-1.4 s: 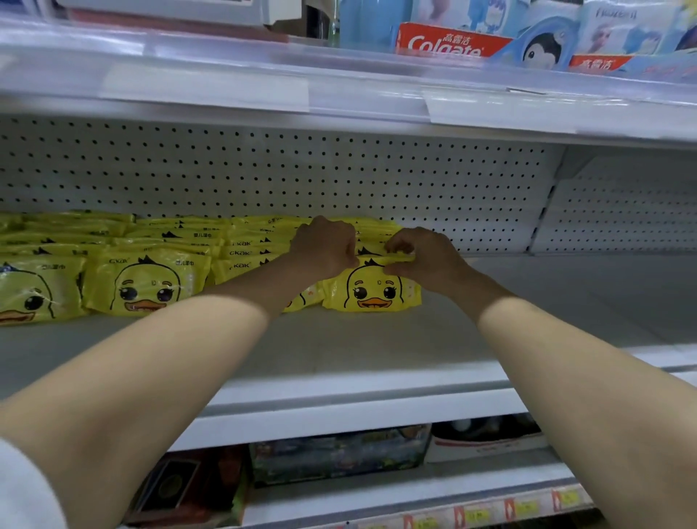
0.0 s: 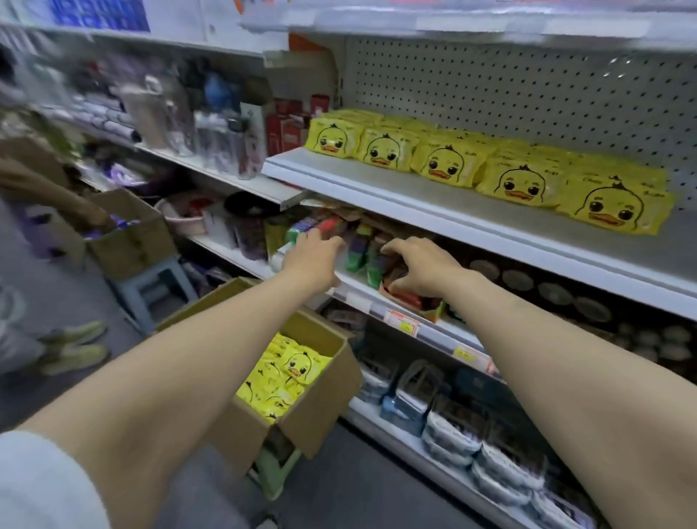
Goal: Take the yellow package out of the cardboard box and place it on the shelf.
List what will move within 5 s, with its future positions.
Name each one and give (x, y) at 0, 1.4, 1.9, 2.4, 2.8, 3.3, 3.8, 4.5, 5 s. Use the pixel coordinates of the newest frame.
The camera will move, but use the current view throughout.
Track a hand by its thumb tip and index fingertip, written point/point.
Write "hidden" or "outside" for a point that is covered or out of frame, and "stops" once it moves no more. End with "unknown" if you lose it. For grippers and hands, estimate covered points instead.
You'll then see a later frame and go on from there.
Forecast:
yellow duck wipes pack: hidden (236, 372) (238, 380) (239, 388) (242, 392) (252, 367) (320, 335) (540, 289) outside
yellow duck wipes pack: hidden (299, 352) (294, 351) (297, 360) (291, 364) (292, 352) (378, 330) outside outside
right hand: (388, 289)/(382, 250) (264, 380)/(276, 375) (291, 359)/(304, 349) (295, 368)/(313, 353) (288, 370)/(298, 366) (288, 346)/(312, 346) (376, 338)/(387, 324) outside outside

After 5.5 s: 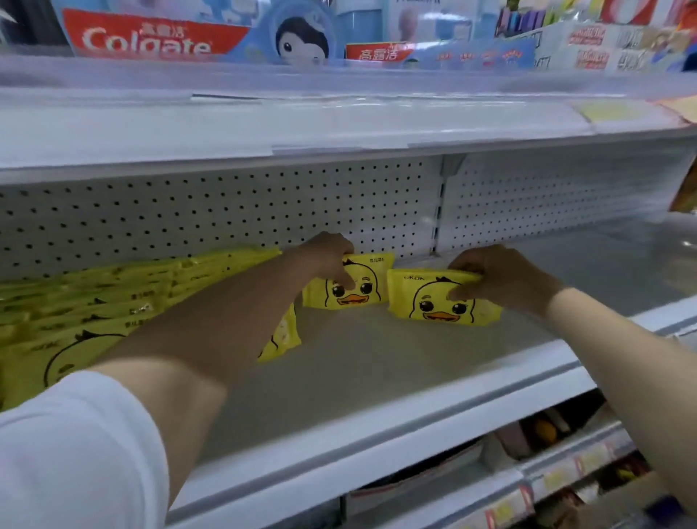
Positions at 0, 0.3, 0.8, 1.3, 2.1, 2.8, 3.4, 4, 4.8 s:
yellow duck wipes pack: (348, 281) (333, 269) (330, 260) (323, 275) hidden hidden hidden hidden hidden
yellow duck wipes pack: (442, 297) (431, 293) (421, 288) (396, 283) (331, 264) (323, 266) stops
left hand: (357, 287)/(347, 264) (336, 277)/(322, 246) (319, 264)/(316, 230) (387, 267)/(373, 250) (319, 271)/(307, 238) (322, 347)/(291, 296) outside unknown
right hand: (450, 299)/(447, 277) (439, 296)/(439, 278) (427, 289)/(426, 272) (400, 284)/(401, 266) (363, 277)/(363, 234) (384, 325)/(362, 273) outside unknown

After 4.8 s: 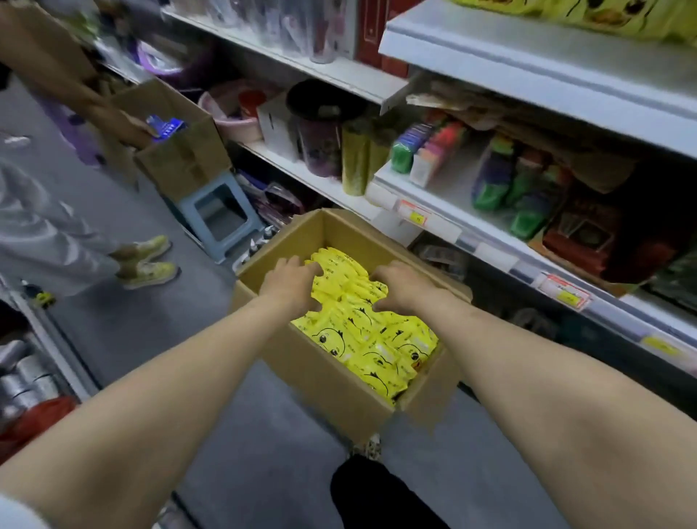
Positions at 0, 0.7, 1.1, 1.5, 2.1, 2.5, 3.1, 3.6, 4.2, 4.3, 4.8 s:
yellow duck wipes pack: hidden (338, 329) (338, 329) (330, 324) (328, 304) (327, 313) (361, 280) (516, 296) outside outside outside
yellow duck wipes pack: hidden (376, 358) (376, 358) (374, 355) (374, 336) (375, 343) (411, 292) (618, 336) outside outside outside
left hand: (323, 307)/(321, 270) (346, 323)/(349, 313) (335, 328)/(340, 315) (330, 324)/(333, 318) (333, 299)/(326, 293) (332, 305)/(330, 301) (364, 267)/(351, 265) (512, 310)/(504, 299) outside outside outside
right hand: (369, 311)/(369, 279) (378, 339)/(388, 328) (368, 344)/(380, 334) (370, 345)/(378, 339) (379, 318)/(374, 319) (367, 342)/(383, 334) (408, 283)/(434, 286) (609, 343)/(622, 339) outside outside outside

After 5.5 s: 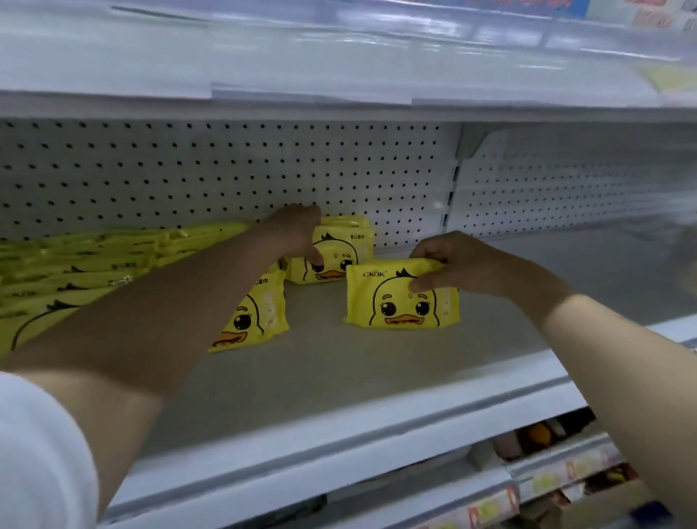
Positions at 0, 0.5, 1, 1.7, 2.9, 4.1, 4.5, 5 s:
yellow duck wipes pack: (332, 254) (295, 269) hidden hidden hidden hidden hidden hidden
yellow duck wipes pack: (403, 294) (361, 279) (343, 268) (344, 257) hidden hidden hidden hidden
left hand: (325, 265)/(316, 224) (356, 246)/(336, 229) (321, 280)/(308, 232) (299, 287)/(274, 225) unknown
right hand: (411, 292)/(410, 274) (363, 273)/(361, 252) (340, 286)/(338, 228) (343, 290)/(351, 236) unknown

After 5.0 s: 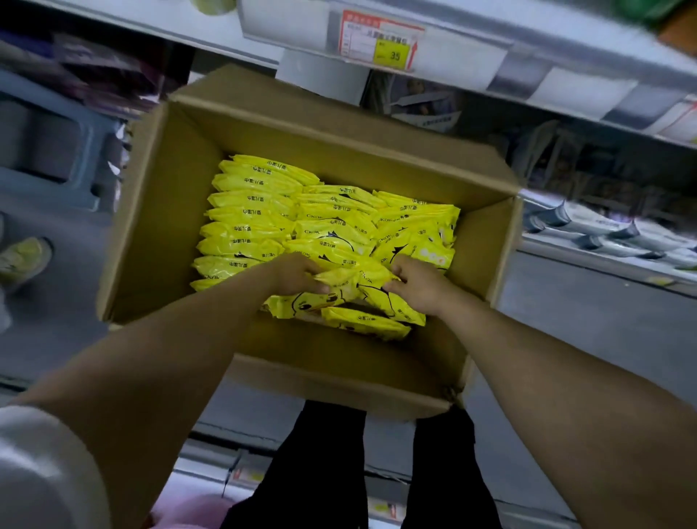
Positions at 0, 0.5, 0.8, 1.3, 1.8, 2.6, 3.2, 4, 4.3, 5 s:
yellow duck wipes pack: (310, 294) (366, 297) outside hidden hidden hidden hidden hidden hidden hidden
yellow duck wipes pack: (389, 294) (471, 289) outside hidden hidden hidden hidden hidden hidden hidden
left hand: (329, 289)/(324, 281) (376, 270)/(352, 279) outside/(687, 360) unknown
right hand: (384, 284)/(395, 279) (473, 262)/(449, 220) outside unknown

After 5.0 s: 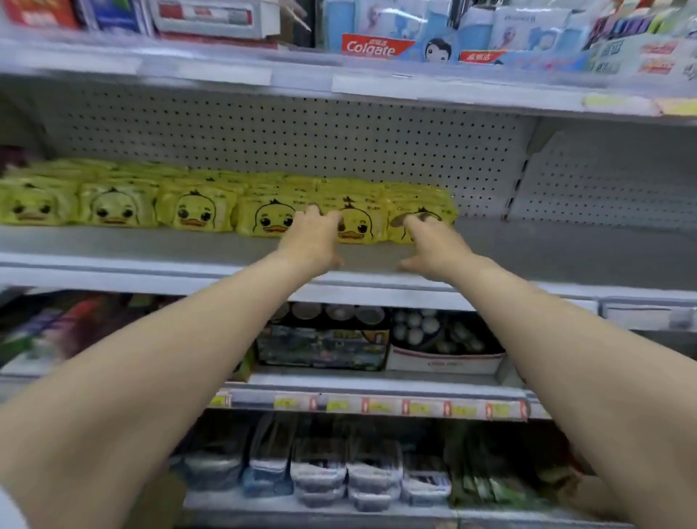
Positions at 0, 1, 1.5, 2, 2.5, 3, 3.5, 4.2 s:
yellow duck wipes pack: hidden outside outside outside outside outside (9, 496) (291, 354)
yellow duck wipes pack: hidden outside outside outside outside outside outside (422, 389)
left hand: (343, 265)/(335, 222) outside outside outside outside outside (12, 520)/(11, 505) (295, 365)/(295, 334)
right hand: (396, 265)/(394, 222) outside outside/(5, 490) outside outside outside outside/(101, 512) (411, 408)/(430, 386)

